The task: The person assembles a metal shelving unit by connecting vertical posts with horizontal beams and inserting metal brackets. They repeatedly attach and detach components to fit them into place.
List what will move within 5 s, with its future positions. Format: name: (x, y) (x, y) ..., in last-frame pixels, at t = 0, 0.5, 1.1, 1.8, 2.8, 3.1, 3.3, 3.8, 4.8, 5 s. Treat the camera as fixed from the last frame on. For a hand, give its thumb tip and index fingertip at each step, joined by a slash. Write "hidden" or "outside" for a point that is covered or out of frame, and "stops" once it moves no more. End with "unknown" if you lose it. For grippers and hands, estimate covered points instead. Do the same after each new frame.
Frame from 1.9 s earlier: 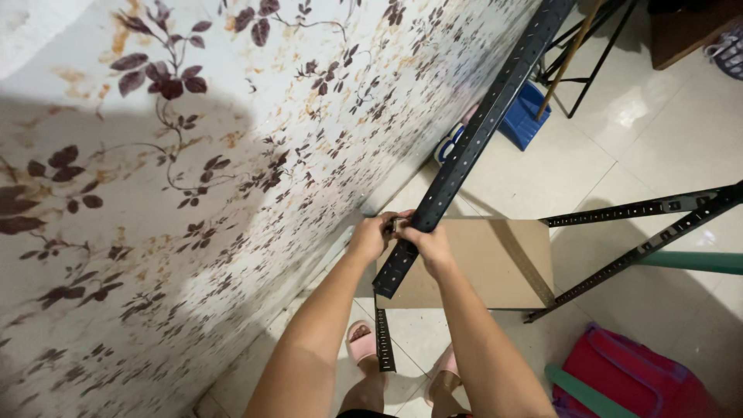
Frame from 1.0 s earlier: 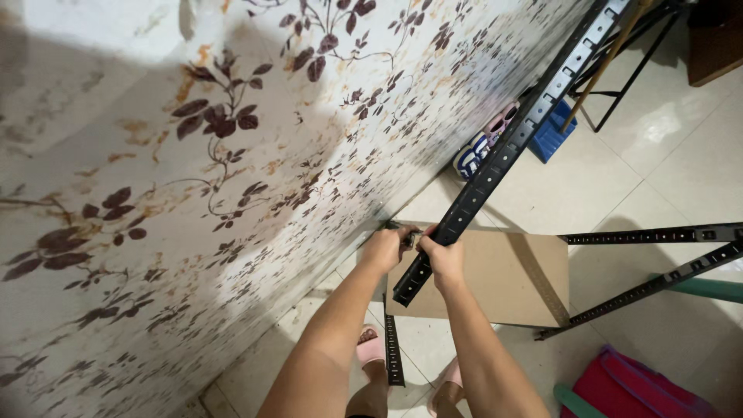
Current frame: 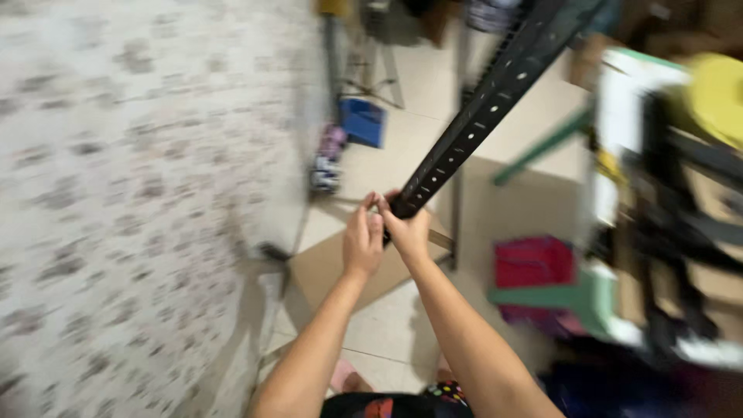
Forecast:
black slotted metal post: (482, 116) outside outside outside stops
small silver metal bracket: hidden hidden hidden hidden (272, 271) (283, 272) (284, 270) (305, 272) (478, 208) (557, 188)
left hand: (379, 217)/(371, 195) (623, 221)/(617, 199) (717, 233)/(701, 227) (535, 199)/(536, 172) (296, 287)/(275, 268) (293, 283)/(287, 265) (292, 280)/(291, 267) (296, 281)/(289, 270) (464, 228)/(462, 217) (531, 209)/(528, 197)
right hand: (382, 206)/(387, 201) (640, 190)/(663, 191) (720, 228)/(742, 241) (540, 183)/(563, 157) (279, 258)/(291, 271) (282, 261)/(292, 269) (289, 263)/(295, 266) (309, 262)/(319, 265) (472, 225)/(468, 237) (546, 204)/(552, 206)

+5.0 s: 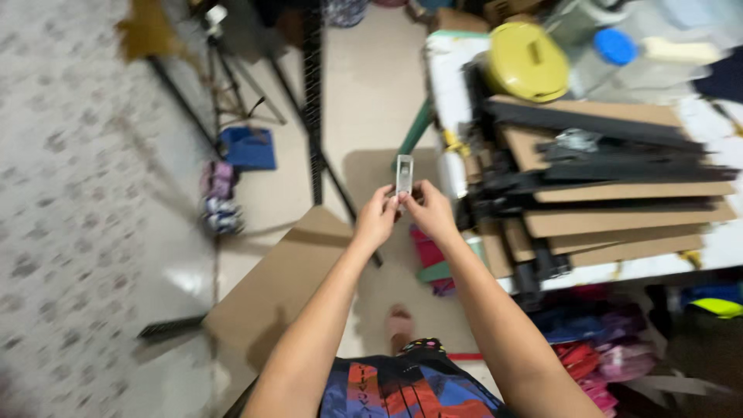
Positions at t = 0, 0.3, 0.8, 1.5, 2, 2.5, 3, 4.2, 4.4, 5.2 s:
black slotted metal post: (273, 64) (273, 64) (273, 64) (273, 64) (273, 64) (499, 98) (540, 123) (516, 109) (565, 119) (619, 161)
small silver metal bracket: (404, 178) (498, 136) (518, 143) (538, 137) stops
left hand: (396, 200)/(393, 188) (493, 175)/(489, 156) (500, 171)/(497, 157) (293, 138)/(284, 124) (326, 155)/(322, 139) (397, 195)/(403, 189) (423, 244)/(416, 215) (439, 238)/(423, 207) (430, 222)/(440, 192) (511, 154)/(516, 139)
right hand: (402, 194)/(411, 193) (506, 148)/(509, 146) (526, 142)/(524, 134) (344, 164)/(343, 161) (353, 177)/(360, 152) (423, 202)/(416, 184) (434, 210)/(436, 196) (476, 176)/(472, 162) (495, 177)/(493, 164) (573, 148)/(577, 146)

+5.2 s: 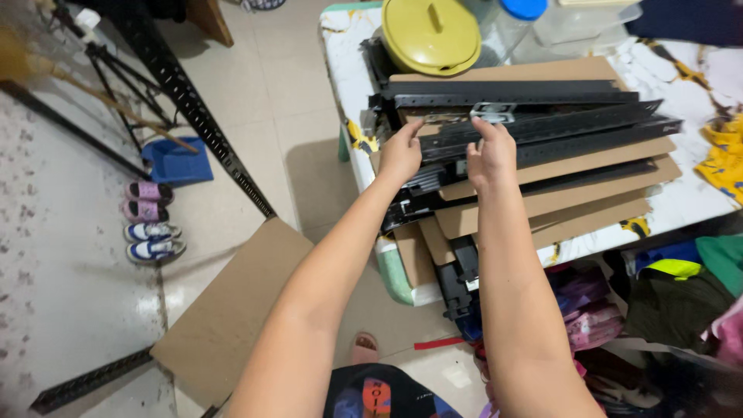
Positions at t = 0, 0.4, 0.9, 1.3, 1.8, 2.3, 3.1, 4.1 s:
small silver metal bracket: hidden hidden (337, 238) (342, 241) (344, 242) (341, 244) (331, 207) (493, 122)
left hand: (414, 138)/(419, 119) (322, 203)/(322, 179) (337, 249)/(331, 225) (338, 252)/(336, 229) (340, 252)/(336, 230) (344, 250)/(341, 245) (339, 243)/(315, 213) (422, 164)/(411, 133)
right hand: (480, 123)/(486, 119) (354, 184)/(351, 175) (334, 230)/(341, 229) (339, 231)/(344, 232) (340, 232)/(345, 232) (342, 238)/(342, 232) (334, 204)/(335, 195) (464, 140)/(472, 130)

